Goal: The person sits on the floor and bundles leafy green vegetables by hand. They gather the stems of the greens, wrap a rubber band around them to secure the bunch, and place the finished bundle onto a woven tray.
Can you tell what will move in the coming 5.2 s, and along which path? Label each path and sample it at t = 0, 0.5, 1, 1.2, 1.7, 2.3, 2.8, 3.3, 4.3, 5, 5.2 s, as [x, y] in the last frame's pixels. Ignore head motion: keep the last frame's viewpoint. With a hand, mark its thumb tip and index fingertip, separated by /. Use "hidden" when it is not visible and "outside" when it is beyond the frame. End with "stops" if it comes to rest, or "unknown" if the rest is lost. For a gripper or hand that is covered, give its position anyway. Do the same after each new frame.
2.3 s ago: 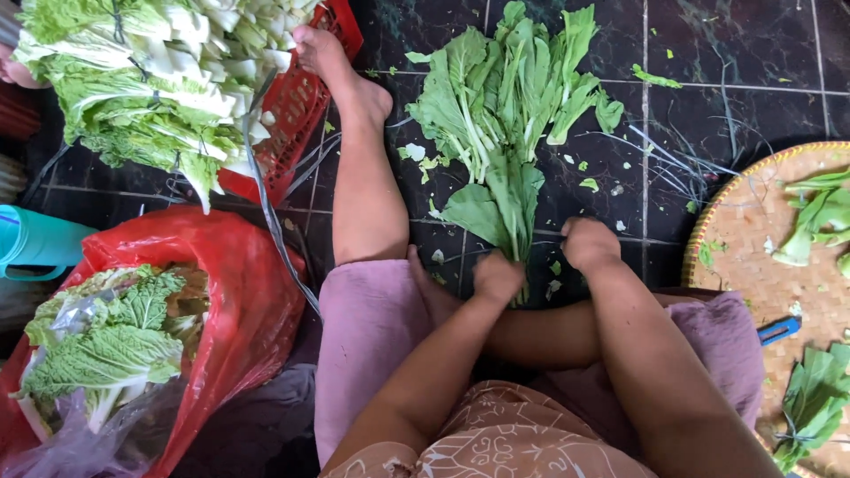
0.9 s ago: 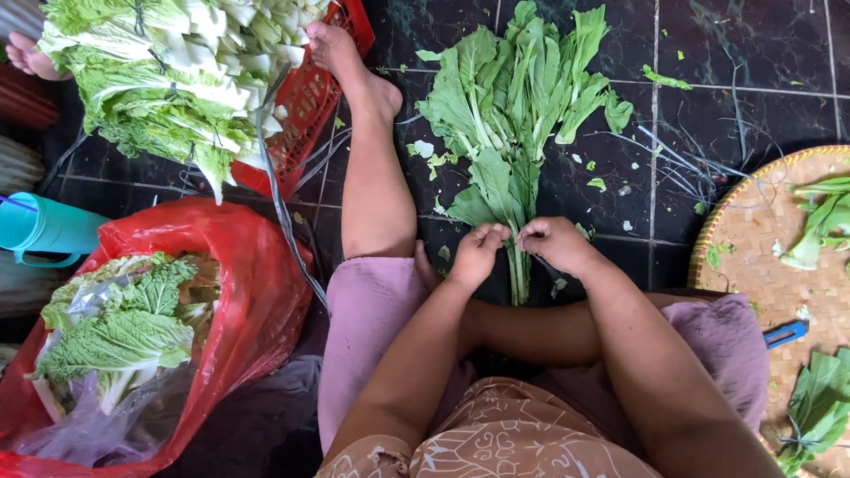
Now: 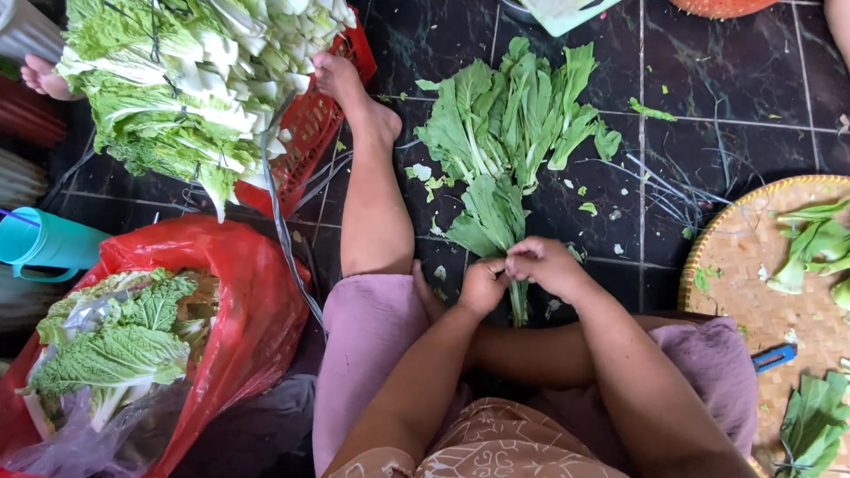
left hand: [517, 269]/[520, 268] [505, 263]/[508, 265] [508, 268]/[507, 265] [506, 269]/[505, 268] [499, 261]/[497, 262] [502, 261]/[505, 260] [501, 261]/[501, 261] [499, 260]/[501, 262] [509, 267]/[512, 262] stops
right hand: [511, 262]/[512, 254] [516, 267]/[517, 265] [511, 276]/[514, 271] [511, 273]/[520, 273] [509, 271]/[511, 270] [509, 271]/[511, 263] [516, 268]/[517, 261] [538, 266]/[537, 268] [515, 255]/[504, 245] [507, 279]/[509, 273] [511, 280]/[513, 272]

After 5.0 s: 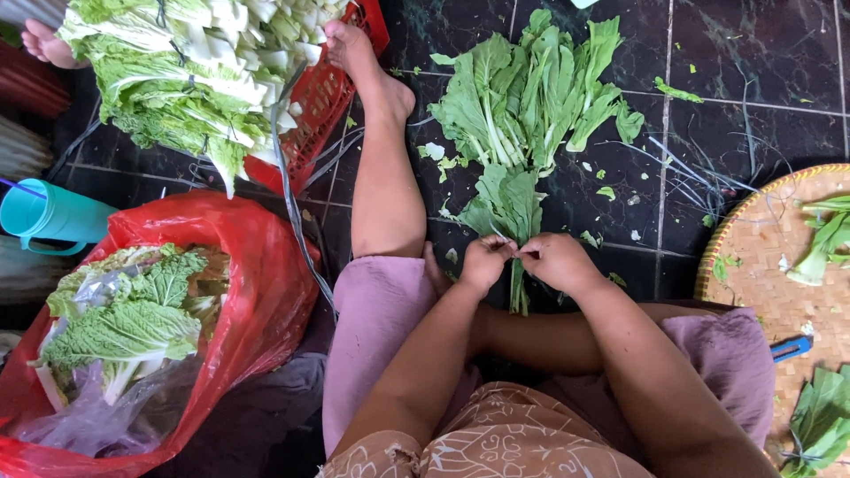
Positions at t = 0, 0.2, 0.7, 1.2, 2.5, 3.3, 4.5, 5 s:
bunch of leafy greens: [510, 218] [509, 217] [509, 217] [508, 216] [507, 223] outside hidden [806, 370]
thin grey tie string: [517, 250] [518, 252] [515, 252] [513, 252] [510, 261] outside hidden hidden
left hand: [516, 244]/[516, 245] [518, 247]/[518, 241] [512, 252]/[496, 242] [514, 254]/[499, 239] [506, 263]/[507, 254] [503, 253]/[504, 251] [508, 262]/[502, 256] [522, 263]/[518, 255]
right hand: [519, 261]/[521, 255] [523, 262]/[525, 254] [519, 257]/[521, 250] [515, 256]/[520, 251] [505, 267]/[525, 256] outside [770, 284]/[771, 284] [688, 168]/[681, 160]

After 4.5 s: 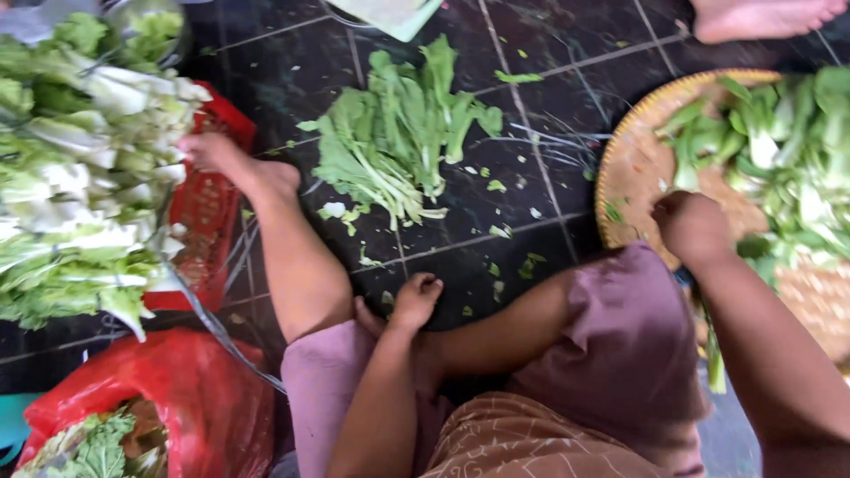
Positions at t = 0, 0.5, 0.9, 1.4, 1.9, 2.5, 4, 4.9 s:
bunch of broad leafy greens: hidden hidden hidden hidden hidden hidden [367, 145] [386, 142]
thin grey tie string: hidden [528, 134] [524, 126] [413, 224] [426, 258] [442, 264] hidden hidden
left hand: [440, 282]/[435, 278] [451, 279]/[446, 272] [452, 272]/[448, 265] [426, 250]/[417, 235] [395, 255]/[409, 250] [412, 264]/[429, 272] [408, 269]/[409, 260] [404, 265]/[415, 265]
right hand: [653, 212]/[656, 211] [552, 139]/[546, 134] [546, 130]/[549, 130] [435, 223]/[431, 214] [499, 183]/[489, 175] [470, 259]/[478, 261] [393, 190]/[405, 176] [396, 133]/[399, 121]

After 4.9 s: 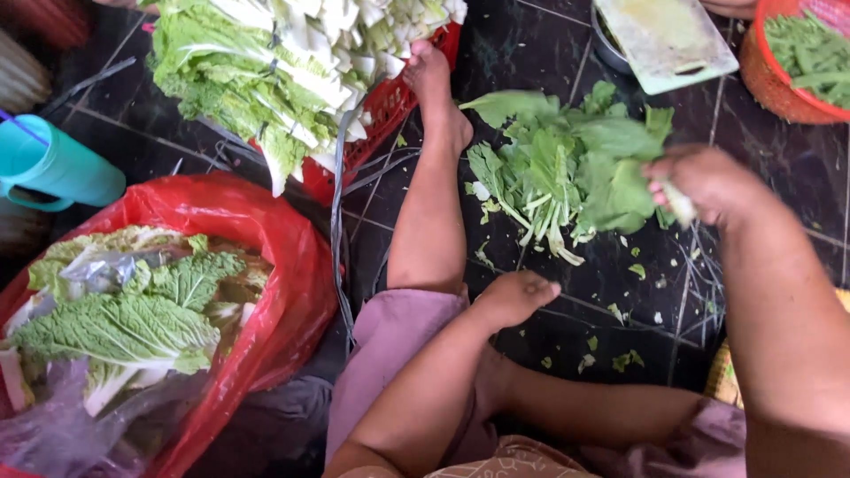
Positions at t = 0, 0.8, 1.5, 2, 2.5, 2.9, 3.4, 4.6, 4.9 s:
bunch of broad leafy greens: [624, 173] [539, 255] [533, 258] [542, 273] [542, 266] [551, 275] [539, 273] [543, 264] [545, 265]
left hand: [559, 288]/[550, 290] [545, 284]/[548, 293] [546, 289]/[552, 284] [559, 283]/[558, 271] [537, 297]/[512, 280] [487, 301]/[484, 282] [495, 298]/[496, 296] [530, 300]/[541, 296] [529, 293]/[542, 283]
right hand: [654, 174]/[654, 164] [548, 321]/[546, 330] [533, 325]/[546, 317] [542, 322]/[539, 320] [543, 326]/[545, 329] [542, 340]/[565, 332] [583, 323]/[585, 315] [549, 308]/[548, 305] [547, 309]/[546, 307]

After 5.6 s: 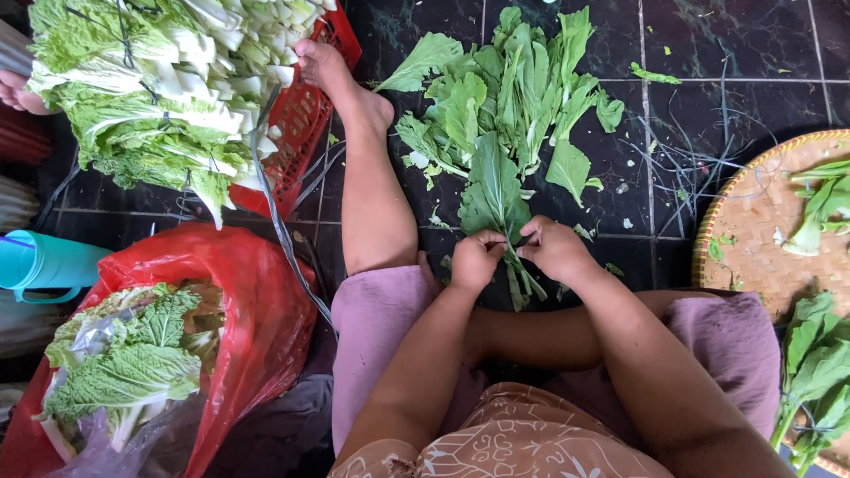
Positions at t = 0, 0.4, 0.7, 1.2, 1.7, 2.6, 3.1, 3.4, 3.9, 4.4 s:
thin grey tie string: [513, 244] [505, 244] [509, 243] [501, 244] [507, 249] [498, 246] [500, 244] [494, 242] [497, 239] [506, 249]
left hand: [505, 245]/[506, 238] [507, 247]/[508, 245] [506, 241]/[504, 240] [502, 239]/[499, 238] [505, 246]/[503, 250] [493, 233]/[490, 232] [496, 236]/[493, 244] [490, 237]/[492, 236] [494, 236]/[498, 239] [483, 243]/[483, 241]
right hand: [519, 255]/[523, 236] [514, 237]/[507, 222] [515, 247]/[515, 241] [507, 261]/[517, 263] [507, 251]/[511, 244] [501, 252]/[509, 251] [503, 247]/[508, 246] [502, 249]/[502, 245] [511, 245]/[514, 240] [529, 249]/[530, 247]

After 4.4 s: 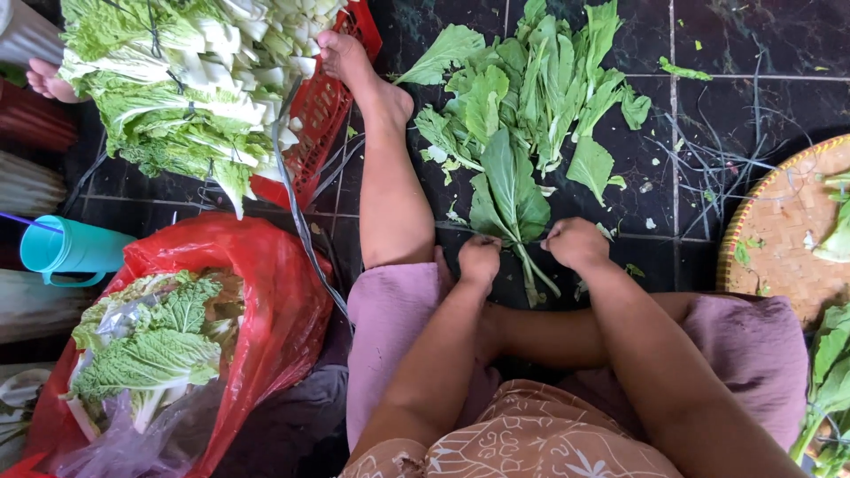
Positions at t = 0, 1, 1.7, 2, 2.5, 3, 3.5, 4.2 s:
bunch of broad leafy greens: [513, 208] [504, 205] [508, 205] [505, 205] [504, 208] [505, 207] [506, 204] [840, 220]
thin grey tie string: [522, 243] [518, 237] [515, 243] [511, 245] [511, 245] [509, 240] [510, 241] outside
left hand: [498, 237]/[499, 234] [517, 239]/[517, 237] [511, 240]/[509, 233] [503, 242]/[494, 229] [511, 245]/[492, 235] [499, 238]/[485, 216] [489, 235]/[478, 217] [467, 225]/[460, 213]
right hand: [546, 244]/[546, 242] [522, 235]/[519, 225] [516, 249]/[520, 244] [515, 248]/[518, 241] [512, 244]/[517, 239] [518, 237]/[517, 236] [505, 255]/[522, 248] outside

